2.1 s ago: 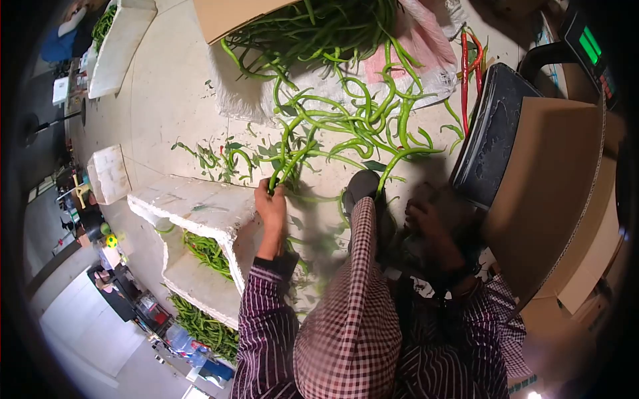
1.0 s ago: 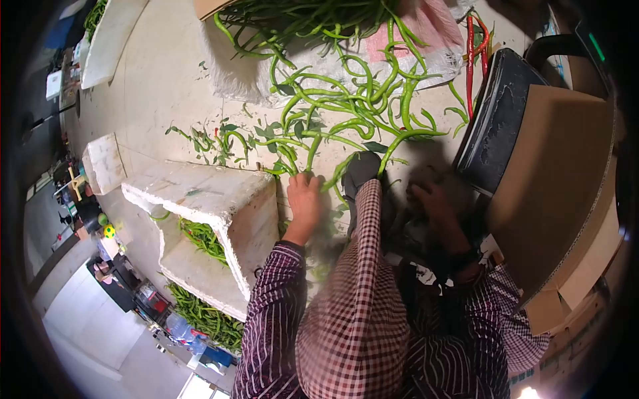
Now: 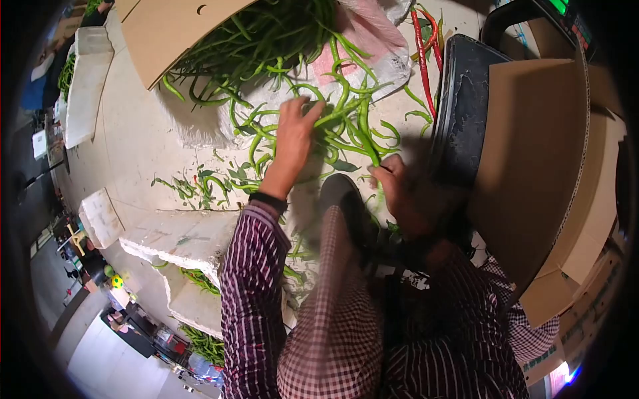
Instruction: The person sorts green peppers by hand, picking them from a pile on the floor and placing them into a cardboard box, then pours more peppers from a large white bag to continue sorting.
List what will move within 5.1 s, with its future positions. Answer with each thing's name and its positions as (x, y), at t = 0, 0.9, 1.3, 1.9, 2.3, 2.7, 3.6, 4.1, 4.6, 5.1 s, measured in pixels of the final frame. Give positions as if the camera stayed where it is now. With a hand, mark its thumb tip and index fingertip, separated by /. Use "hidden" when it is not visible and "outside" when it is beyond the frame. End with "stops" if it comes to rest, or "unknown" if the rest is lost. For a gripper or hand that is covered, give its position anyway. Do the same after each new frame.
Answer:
large bunch of green peppers: (324, 118) (311, 102) (290, 129) (283, 141) (302, 146) (288, 143) (295, 136) (149, 158) (120, 368) (293, 309)
bunch of long green peppers: (369, 145) (389, 118) (373, 146) (371, 146) (375, 151) (404, 141) (419, 162) (465, 221) (535, 341) (539, 378)
ring-shaped green pepper: hidden hidden hidden hidden hidden hidden hidden (117, 167) hidden outside
left hand: (307, 125)/(317, 106) (301, 118)/(293, 108) (275, 141)/(275, 114) (270, 154)/(265, 143) (295, 160)/(287, 148) (292, 155)/(289, 146) (306, 158)/(304, 143) (152, 263)/(134, 191) unknown
right hand: (372, 168)/(377, 163) (392, 137)/(402, 136) (384, 168)/(388, 159) (374, 170)/(380, 162) (378, 172)/(382, 174) (399, 163)/(395, 158) (409, 179)/(404, 164) (476, 250)/(448, 208) (488, 388)/(519, 361) unknown

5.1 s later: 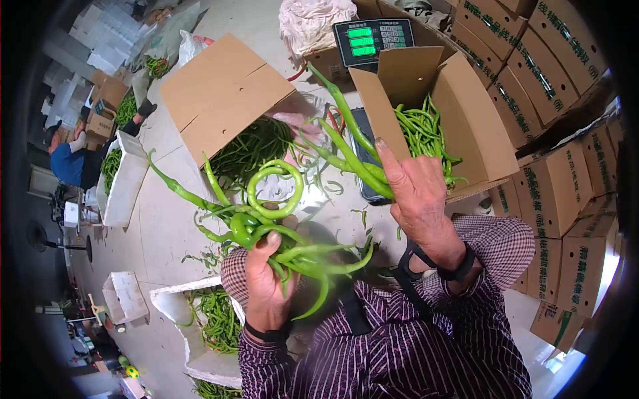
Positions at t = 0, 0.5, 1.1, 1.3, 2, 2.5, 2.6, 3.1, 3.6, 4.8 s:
large bunch of green peppers: (265, 237) (294, 227) (310, 221) (295, 197) (309, 237) (316, 236) (318, 234) (323, 234) (317, 232) (335, 232)
bunch of long green peppers: (359, 162) (409, 129) hidden hidden hidden hidden hidden hidden hidden hidden
long green pepper: (344, 110) (406, 89) (402, 149) hidden hidden hidden hidden hidden hidden hidden
ring-shaped green pepper: (275, 190) (303, 189) (316, 194) (318, 193) (337, 196) hidden hidden hidden hidden hidden
hook-shaped green pepper: hidden hidden hidden hidden hidden (305, 221) (309, 220) (345, 204) (375, 186) (361, 186)
left hand: (271, 234)/(269, 210) (299, 228)/(298, 208) (322, 223)/(322, 212) (315, 225)/(318, 214) (321, 239)/(320, 212) (323, 236)/(323, 211) (329, 235)/(327, 211) (337, 231)/(338, 210) (318, 222)/(324, 211) (354, 233)/(348, 209)
right hand: (396, 177)/(382, 145) (431, 155)/(427, 119) (403, 118)/(371, 126) (221, 210)/(218, 195) (366, 191)/(349, 190) (418, 156)/(417, 145) (377, 198)/(374, 190) (350, 216)/(347, 213) (377, 184)/(363, 177) (364, 200)/(350, 193)

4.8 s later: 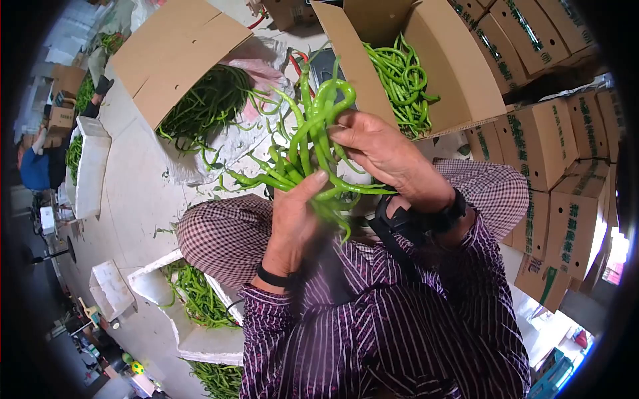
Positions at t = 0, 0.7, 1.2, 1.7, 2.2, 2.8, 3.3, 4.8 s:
large bunch of green peppers: (300, 175) (292, 173) (292, 176) (294, 176) (297, 176) (299, 187) (291, 179) (290, 146)
hook-shaped green pepper: (327, 115) (375, 75) (408, 49) hidden hidden hidden hidden hidden
bunch of slender green peppers: hidden hidden hidden hidden hidden (333, 139) (336, 121) (196, 152)
left hand: (323, 173)/(314, 146) (308, 168)/(304, 156) (299, 166)/(298, 158) (302, 166)/(301, 158) (291, 164)/(301, 152) (302, 175)/(315, 158) (285, 163)/(300, 152) (276, 160)/(283, 149)
right hand: (332, 131)/(315, 126) (362, 103)/(350, 96) (408, 82)/(404, 59) (437, 67)/(431, 60) (179, 52)/(186, 58) (303, 173)/(301, 170) (312, 146)/(310, 144) (236, 169)/(235, 173)

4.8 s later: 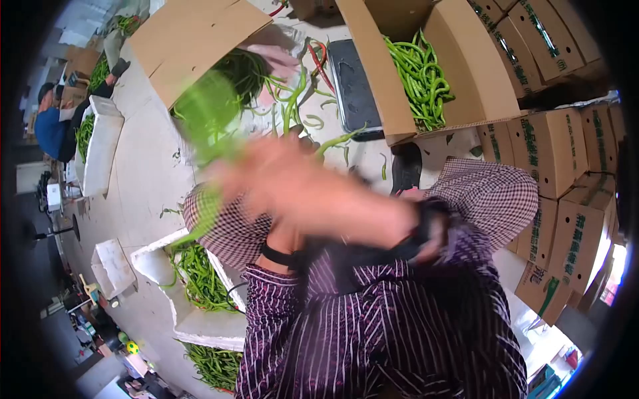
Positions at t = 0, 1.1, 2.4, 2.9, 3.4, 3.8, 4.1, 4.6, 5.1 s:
large bunch of green peppers: (305, 130) (302, 156) hidden hidden hidden hidden hidden hidden hidden
bunch of slender green peppers: (210, 130) (446, 36) (366, 134) (460, 55) (432, 84) (432, 84) hidden hidden hidden
left hand: (290, 142)/(297, 132) (283, 138)/(307, 127) (267, 178)/(271, 158) (172, 188)/(175, 174) (289, 161)/(290, 158) (294, 191)/(295, 188) (264, 196)/(259, 190) (235, 184)/(229, 176) (223, 175)/(219, 174)
right hand: (251, 140)/(249, 147) (398, 36)/(395, 31) (365, 127)/(347, 121) (475, 27)/(454, 16) (469, 51)/(458, 55) (451, 81)/(441, 68) (379, 94)/(363, 69) (362, 192)/(353, 181) (290, 151)/(284, 146)

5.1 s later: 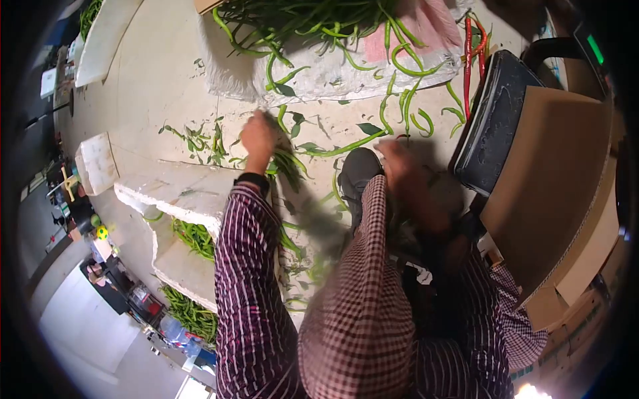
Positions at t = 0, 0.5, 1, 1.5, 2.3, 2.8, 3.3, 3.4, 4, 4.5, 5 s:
flat cardboard sheet: (207, 4) (207, 4) (207, 4) (207, 4) (207, 4) (207, 4) (207, 4) (207, 4) (207, 4) (207, 4) outside
handful of pepper scraps and leaves: (283, 160) (282, 154) (326, 120) (331, 108) (153, 253) hidden hidden hidden hidden hidden hidden
curved green pepper: (347, 148) (358, 136) (380, 107) (365, 93) (356, 88) (416, 134) (414, 143) (426, 140) hidden hidden hidden
green pepper with leaves: hidden hidden hidden hidden (318, 206) (318, 206) (304, 216) (242, 267) hidden hidden hidden
left hand: (263, 122)/(257, 119) (289, 164)/(263, 165) (348, 135)/(314, 124) (350, 117)/(327, 98) (162, 273)/(146, 256) (316, 249)/(301, 221) (304, 249)/(304, 238) (247, 293)/(239, 285) (270, 73)/(253, 45) outside (215, 33)/(206, 29)
right hand: (387, 164)/(381, 152) (390, 149)/(389, 142) (397, 141)/(395, 122) (361, 139)/(351, 129) (365, 114)/(371, 117) (421, 165)/(417, 158) (417, 176)/(417, 174) (424, 174)/(424, 173) (400, 91)/(399, 84) (397, 23)/(408, 15) (428, 1)/outside

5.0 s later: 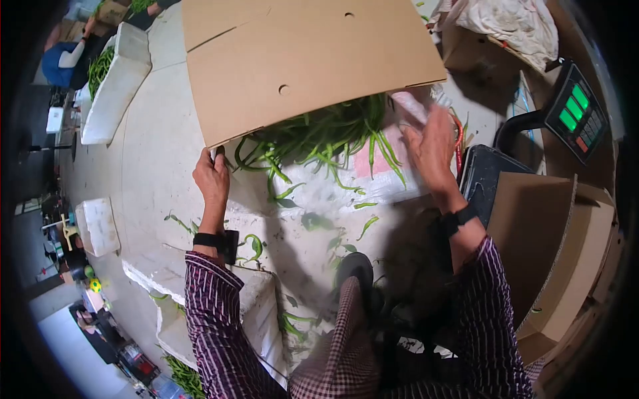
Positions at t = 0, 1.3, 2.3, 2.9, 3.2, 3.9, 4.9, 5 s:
flat cardboard sheet: (308, 58) (312, 103) (282, 92) (304, 99) (307, 89) (327, 95) (401, 73) (401, 73)
large white woven sack of peppers: (329, 152) (345, 239) (315, 227) (315, 227) (315, 227) (315, 227) (306, 180) (308, 176)
left hand: (223, 157)/(215, 151) (222, 189)/(239, 176) (263, 184)/(240, 164) (268, 164)/(270, 135) (281, 190)/(272, 162) (282, 153)/(278, 128) (319, 288)/(320, 259) (335, 264)/(308, 222)
right hand: (409, 129)/(425, 113) (406, 194)/(417, 169) (356, 186)/(354, 175) (339, 148)/(333, 145) (333, 166)/(324, 161) (342, 156)/(330, 143) (422, 253)/(420, 240) (432, 228)/(422, 218)

